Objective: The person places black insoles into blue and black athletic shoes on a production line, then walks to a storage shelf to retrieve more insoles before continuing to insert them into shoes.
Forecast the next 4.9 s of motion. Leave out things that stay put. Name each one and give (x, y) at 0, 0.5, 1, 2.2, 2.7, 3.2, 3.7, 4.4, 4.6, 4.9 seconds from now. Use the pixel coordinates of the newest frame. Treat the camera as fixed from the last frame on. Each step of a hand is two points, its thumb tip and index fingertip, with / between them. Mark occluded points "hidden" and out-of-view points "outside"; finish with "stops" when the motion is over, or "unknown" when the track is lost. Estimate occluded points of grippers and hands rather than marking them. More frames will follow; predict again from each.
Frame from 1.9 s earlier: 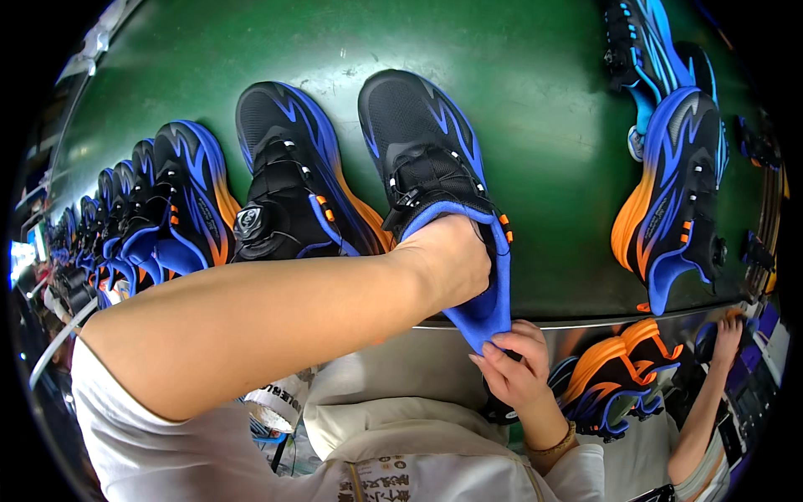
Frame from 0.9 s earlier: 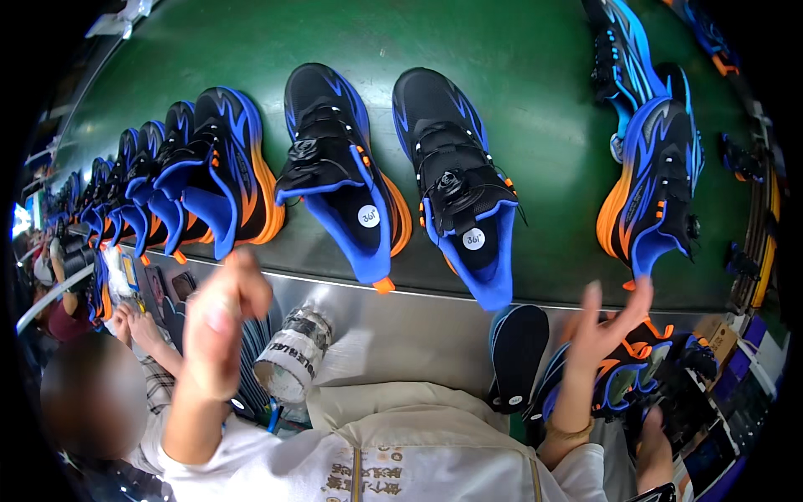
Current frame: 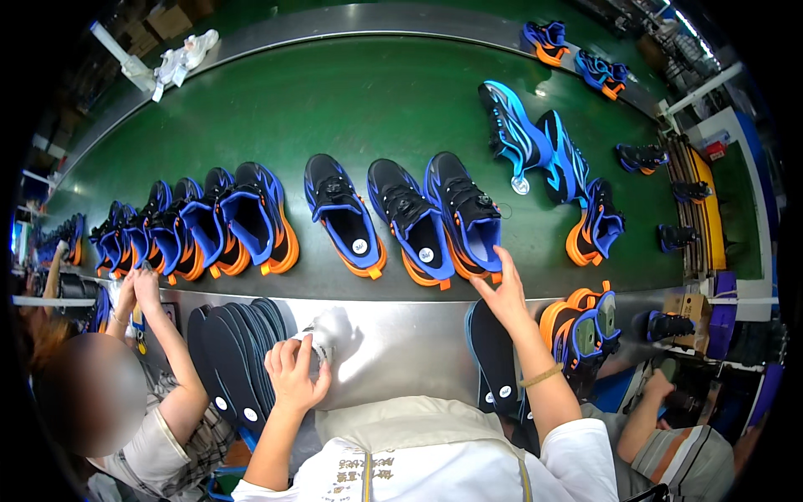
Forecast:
stack of tape rolls: (314, 346) (366, 352) (438, 374) stops
black insole with blue underside: (494, 355) (495, 344) (576, 282) (480, 235) (487, 235) (480, 240) (482, 243) hidden hidden hidden
left hand: (322, 367)/(308, 340) (390, 377)/(388, 355) (476, 241)/(480, 209) (479, 193)/(468, 195) (485, 197)/(473, 197) (487, 197)/(475, 200) (489, 204)/(478, 205) (493, 205)/(482, 206) (503, 209)/(492, 193) (504, 212)/(493, 194)
right hand: (477, 279)/(496, 251) (484, 376)/(505, 350) (573, 332)/(586, 315) (490, 254)/(492, 253) (500, 230)/(499, 231) (491, 248)/(490, 246) (487, 253)/(487, 253) (489, 258)/(489, 251) (479, 245)/(471, 237) (472, 238)/(468, 231)

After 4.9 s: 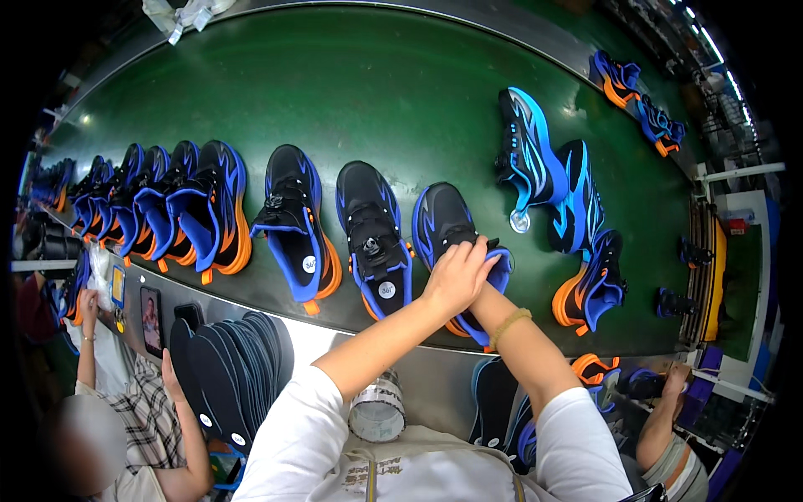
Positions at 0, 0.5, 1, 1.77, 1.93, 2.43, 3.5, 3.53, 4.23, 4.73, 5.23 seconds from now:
black and blue shoe with orange heel: (457, 251) (457, 256) (459, 254) (472, 266) (480, 267) stops
black and blue shoe with orange heel: (592, 284) (592, 284) (592, 284) (592, 284) (592, 284) (592, 284) (592, 284) (592, 284) (592, 284) (597, 272) (566, 270)
black and turquoise shoe: (576, 197) (576, 197) (576, 197) (576, 197) (576, 197) (570, 188) (554, 184) stops
black insole with blue underside: (494, 399) (494, 399) (494, 399) (494, 399) (494, 399) (494, 399) (494, 399) (494, 399) (510, 390) (546, 384) (592, 333)
left hand: (491, 261)/(484, 236) (475, 238)/(464, 215) (484, 259)/(487, 227) (482, 252)/(496, 223) (522, 200)/(508, 200) (515, 178)/(504, 160) (512, 238)/(517, 204) (518, 239)/(523, 210) (606, 247)/(615, 224) (607, 262)/(618, 243) (586, 253)/(578, 238)
right hand: (450, 270)/(449, 259) (460, 311)/(467, 306) (460, 341)/(479, 329) (493, 354)/(502, 334) (566, 289)/(581, 271) (544, 229)/(573, 219) (523, 304)/(542, 276) (518, 320)/(536, 293) (510, 425)/(529, 409) (554, 425)/(557, 419) (606, 339)/(601, 344)

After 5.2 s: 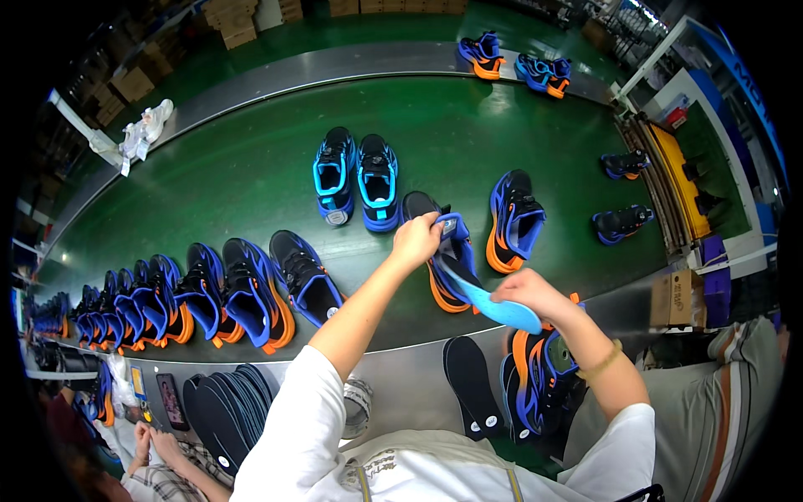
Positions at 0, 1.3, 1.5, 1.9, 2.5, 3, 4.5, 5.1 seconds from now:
black and blue shoe with orange heel: (439, 248) (434, 250) (434, 251) (437, 253) (437, 249) (432, 256) (433, 287) (431, 288)
black insole with blue underside: (487, 296) (445, 263) (443, 264) (445, 265) (448, 268) (450, 274) (474, 305) hidden
left hand: (442, 223)/(434, 214) (433, 226)/(429, 228) (433, 229)/(430, 230) (434, 229)/(431, 229) (441, 242)/(440, 222) (435, 259)/(433, 249) (449, 309)/(446, 307) (453, 313)/(451, 305)
right hand: (492, 296)/(495, 303) (443, 271)/(447, 271) (443, 278)/(447, 275) (449, 286)/(449, 280) (458, 302)/(466, 297) (468, 328)/(472, 322) (491, 335)/(494, 321) (488, 337)/(493, 323)

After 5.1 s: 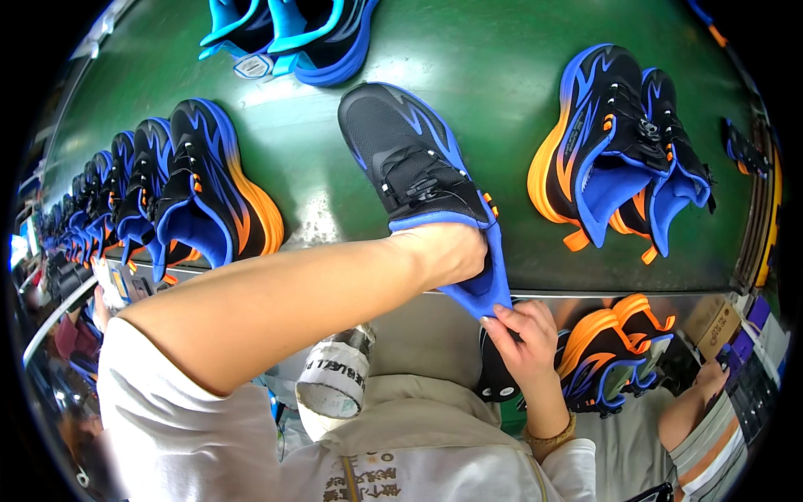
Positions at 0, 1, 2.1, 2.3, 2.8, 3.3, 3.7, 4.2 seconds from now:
black and blue shoe with orange heel: (423, 191) (421, 194) (432, 82) stops
black and blue shoe with orange heel: (592, 144) (592, 144) (598, 167) (585, 180) (576, 175) (568, 171) (572, 171) (556, 167)
black insole with blue underside: hidden (449, 244) (437, 119) stops
black insole with blue underside: (497, 371) (511, 361) (672, 366) (656, 353) (593, 211) (586, 207) (580, 200) hidden
left hand: (442, 253)/(446, 235) (440, 184)/(446, 170) (626, 119)/(590, 111) (613, 147)/(578, 112) (605, 151)/(570, 137) (600, 144)/(571, 122) (599, 149)/(575, 122) (602, 160)/(574, 123)
right hand: (481, 322)/(497, 310) (491, 347)/(518, 328) (635, 385)/(643, 382) (622, 360)/(627, 361) (565, 204)/(570, 196) (565, 226)/(566, 220) (560, 201)/(561, 192) (553, 211)/(544, 179)

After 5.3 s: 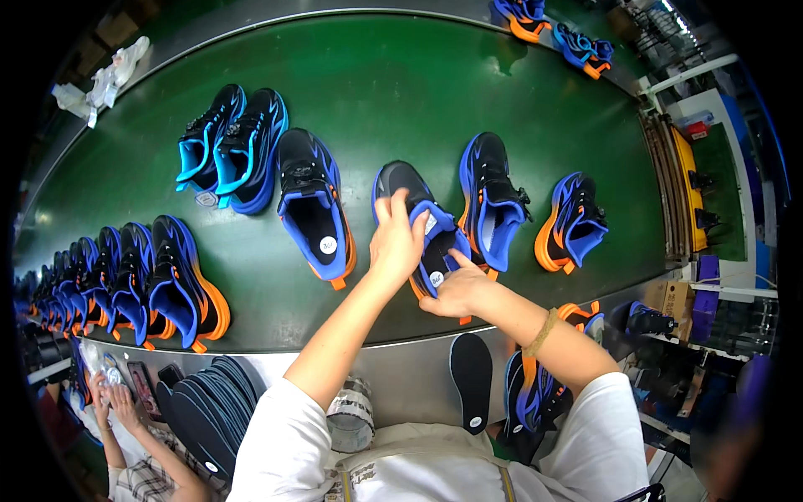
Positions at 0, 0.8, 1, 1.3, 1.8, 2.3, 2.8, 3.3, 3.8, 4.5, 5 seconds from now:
black and blue shoe with orange heel: (491, 203) (491, 203) (491, 203) (491, 203) (491, 203) (491, 203) (491, 203) (491, 229) (486, 242) (482, 240) (474, 240)
black insole with blue underside: (437, 261) (445, 275) (447, 278) (445, 284) (435, 273) (424, 260) (411, 245) stops
black insole with blue underside: (470, 382) (470, 382) (470, 382) (470, 382) (470, 382) (470, 382) (495, 363) (566, 345) (513, 273) (496, 254) (483, 256)
left hand: (426, 211)/(408, 192) (441, 293)/(439, 286) (415, 280)/(413, 270) (421, 279)/(424, 266) (434, 283)/(435, 272) (444, 252)/(450, 223) (466, 175)/(476, 150) (501, 194)/(489, 181) (494, 212)/(486, 204) (497, 218)/(484, 205) (491, 221)/(482, 210)
right hand: (425, 299)/(449, 299) (455, 317)/(466, 304) (451, 319)/(465, 305) (450, 320)/(465, 307) (453, 323)/(467, 311) (456, 340)/(467, 331) (479, 388)/(505, 367) (554, 379)/(559, 371) (501, 266)/(503, 268) (495, 271)/(496, 267) (488, 277)/(486, 270)

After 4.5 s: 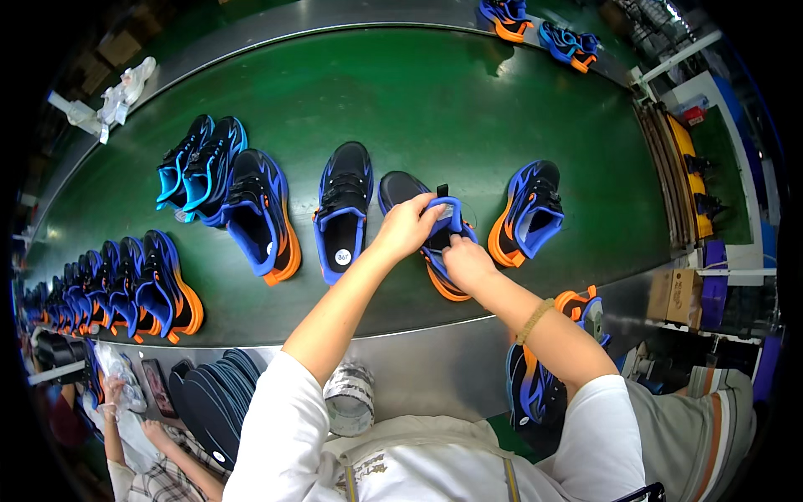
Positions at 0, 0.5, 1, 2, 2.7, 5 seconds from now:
black insole with blue underside: (440, 245) (435, 249) (440, 257) (457, 272) (452, 272) hidden
left hand: (439, 208)/(430, 197) (433, 212)/(428, 202) (440, 225)/(427, 204) (434, 273)/(431, 268) (431, 268)/(428, 267) unknown
right hand: (451, 264)/(453, 261) (448, 272)/(449, 265) (459, 295)/(464, 286) (464, 308)/(472, 296) (462, 314)/(470, 302) outside

